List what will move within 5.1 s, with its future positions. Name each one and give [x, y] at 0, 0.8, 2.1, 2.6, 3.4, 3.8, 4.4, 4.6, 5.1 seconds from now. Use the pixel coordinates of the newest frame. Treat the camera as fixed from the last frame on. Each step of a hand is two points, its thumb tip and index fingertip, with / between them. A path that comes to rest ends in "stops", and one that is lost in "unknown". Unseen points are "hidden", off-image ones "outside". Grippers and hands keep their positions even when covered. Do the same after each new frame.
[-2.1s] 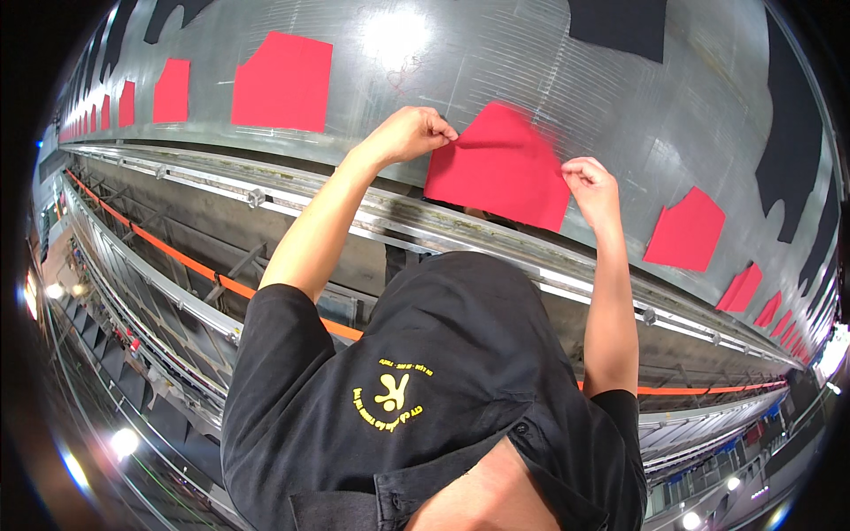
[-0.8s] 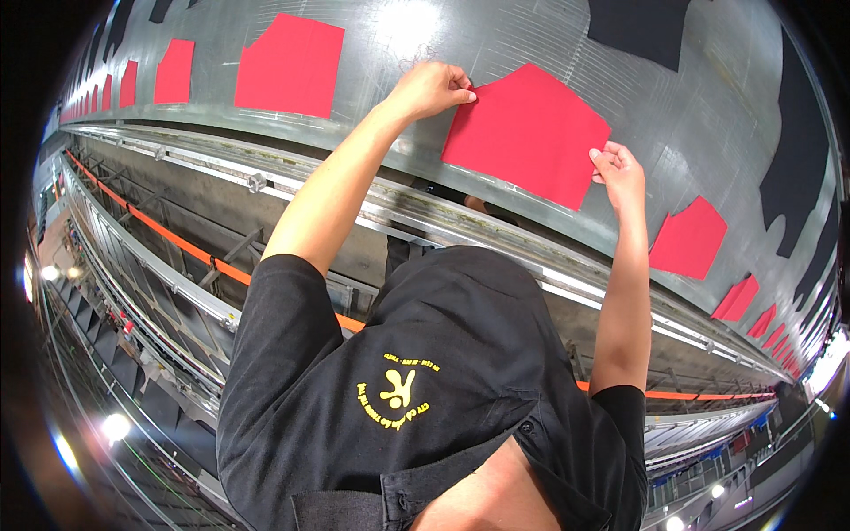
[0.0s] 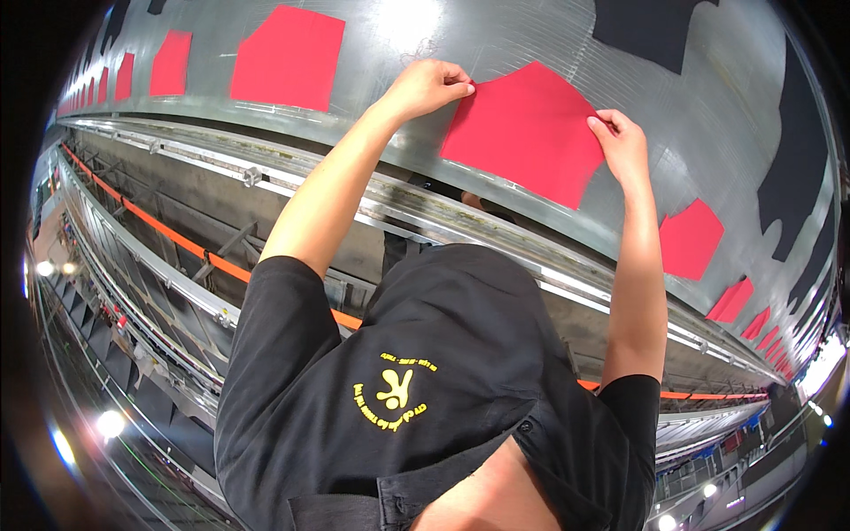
left hand: [471, 89]/[464, 85] [474, 81]/[466, 79] [463, 112]/[446, 116] [467, 112]/[453, 118] [474, 80]/[462, 82] [471, 80]/[456, 76] [518, 234]/[541, 189] [527, 209]/[548, 164] [543, 112]/[555, 70]
right hand: [589, 119]/[592, 117] [595, 114]/[597, 112] [590, 172]/[588, 175] [577, 192]/[573, 198] [575, 194]/[573, 200] [574, 194]/[571, 201] [589, 165]/[590, 175] [551, 95]/[562, 85] [568, 154]/[571, 144]

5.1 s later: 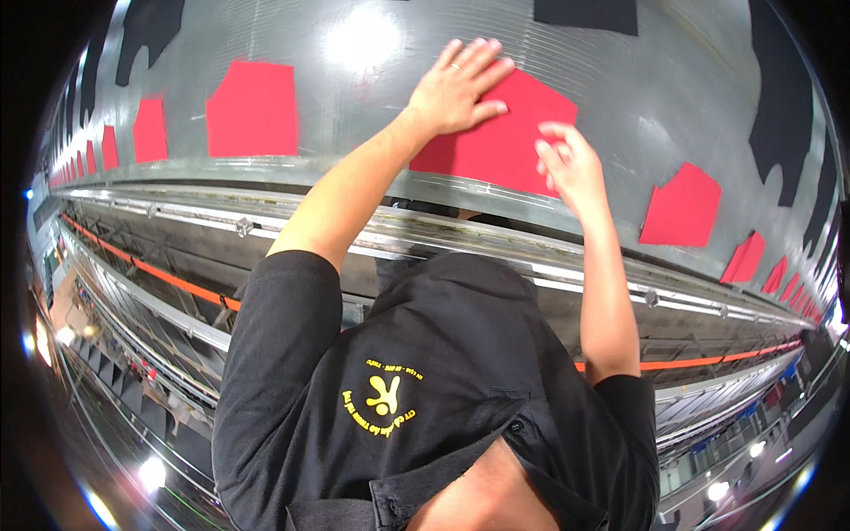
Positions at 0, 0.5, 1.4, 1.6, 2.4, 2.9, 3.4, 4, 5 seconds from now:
red fabric piece: [681, 208] [681, 208] [681, 208] [681, 208] [681, 208] [674, 197] [677, 227] [690, 270] [677, 224]
left hand: [504, 109]/[508, 62] [587, 243]/[608, 210] [445, 130]/[416, 88] [449, 124]/[409, 85] [577, 210]/[556, 169] [596, 229]/[587, 202] [635, 213]/[637, 172] [635, 251]/[648, 242] [653, 186]/[641, 179]
right hand: [537, 147]/[539, 135] [560, 276]/[556, 272] [546, 296]/[546, 290] [553, 288]/[555, 283] [698, 178]/[705, 170] [690, 162]/[694, 159] [678, 204]/[678, 194] [703, 281]/[704, 277] [706, 200]/[704, 195]

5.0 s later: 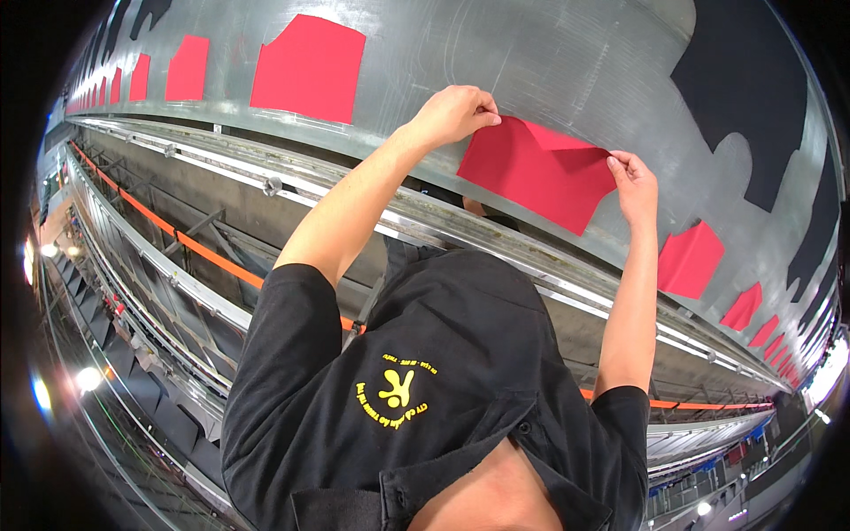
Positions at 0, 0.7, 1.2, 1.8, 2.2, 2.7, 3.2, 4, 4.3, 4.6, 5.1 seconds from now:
red fabric piece: [538, 170] [546, 151] [547, 148] [546, 142] [546, 144] [548, 140] [556, 146] stops
red fabric piece: [691, 262] [691, 262] [691, 262] [691, 262] [691, 262] [691, 262] [691, 262] [691, 262] [691, 262] [691, 262] [669, 237]
left hand: [499, 120]/[488, 116] [499, 101]/[490, 99] [497, 109]/[481, 104] [486, 109]/[473, 106] [488, 108]/[473, 105] [487, 109]/[473, 104] [530, 188]/[535, 141] [523, 134]/[520, 87] [549, 164]/[552, 116] [589, 199]/[596, 154] [605, 233]/[593, 185]
right hand: [610, 158]/[609, 154] [617, 139]/[615, 134] [612, 147]/[617, 146] [589, 197]/[591, 198] [590, 196]/[590, 199] [589, 196]/[590, 200] [546, 181]/[571, 157] [560, 135]/[595, 115] [557, 230]/[576, 213] [666, 279]/[672, 273] [700, 239]/[707, 238]

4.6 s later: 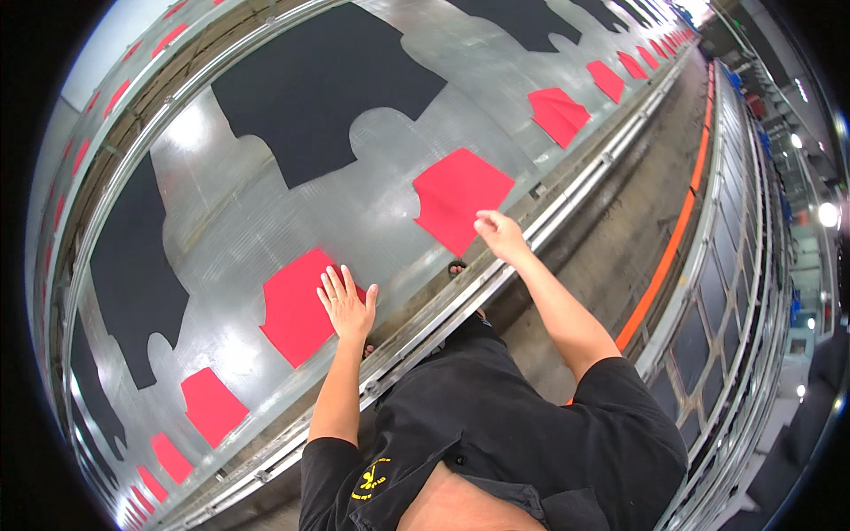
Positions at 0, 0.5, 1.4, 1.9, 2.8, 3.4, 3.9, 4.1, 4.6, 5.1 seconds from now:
red fabric piece: [460, 198] [451, 207] [506, 230] [472, 215] [469, 202] [459, 192] stops
left hand: [373, 287]/[339, 268] [407, 281]/[362, 280] [468, 260]/[459, 259] [442, 234]/[437, 220] [424, 214]/[419, 218] [409, 204]/[404, 209] [406, 204]/[400, 210] stops
right hand: [473, 225]/[476, 215] [468, 168]/[471, 158] [529, 202]/[525, 203] [492, 187]/[489, 187] [484, 155]/[480, 156] [474, 143]/[470, 144] [471, 144]/[467, 145] stops

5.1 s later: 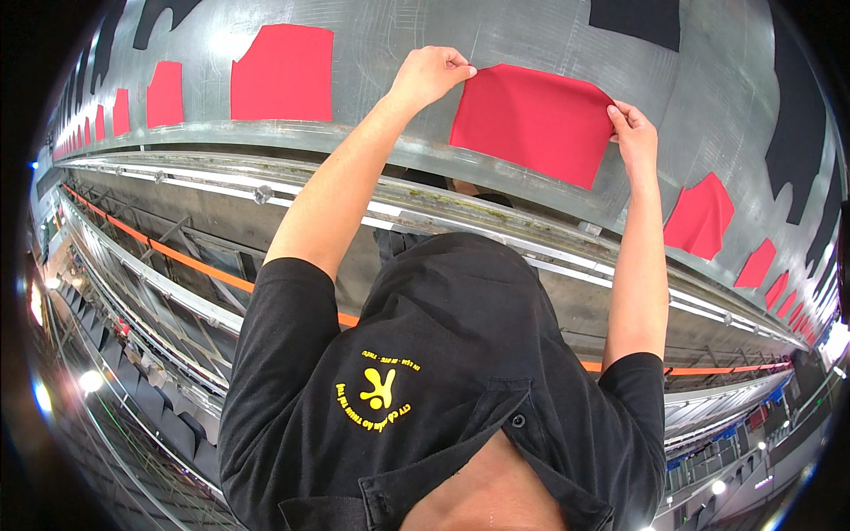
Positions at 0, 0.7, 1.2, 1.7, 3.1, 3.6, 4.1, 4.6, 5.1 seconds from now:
red fabric piece: [699, 218] [699, 218] [699, 218] [699, 218] [681, 196] [644, 214] [530, 214] [520, 226] [518, 229]
right hand: [610, 106]/[607, 103] [606, 108]/[607, 107] [604, 168]/[606, 155] [547, 127]/[577, 100] [697, 219]/[710, 219] [680, 276]/[673, 254] [666, 222]/[662, 213] [710, 147]/[708, 140] [708, 145]/[705, 140]

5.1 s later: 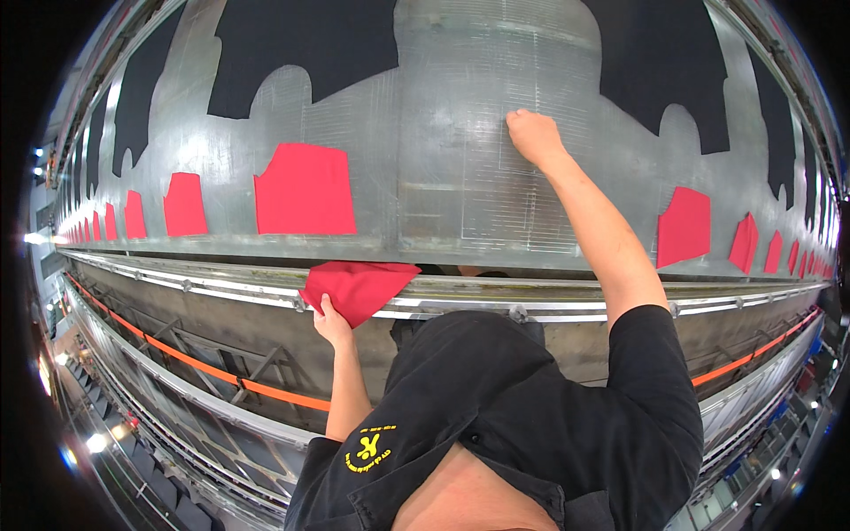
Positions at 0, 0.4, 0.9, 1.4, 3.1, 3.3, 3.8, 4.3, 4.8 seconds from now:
red fabric piece: [357, 288] [356, 287] [371, 299] [525, 293] [519, 207] [520, 204] [519, 205] [526, 199] [527, 199]
left hand: [322, 294]/[324, 289] [320, 291]/[322, 286] [340, 273]/[346, 262] [464, 280]/[468, 252] [464, 184]/[457, 181] [466, 180]/[458, 177] stops
right hand: [518, 126]/[516, 124] [522, 124]/[525, 124] [563, 349]/[566, 352] [543, 262]/[532, 228] [566, 171]/[565, 167] [567, 167]/[566, 163] [567, 166]/[566, 163] [568, 173]/[570, 166] [577, 186]/[579, 184]

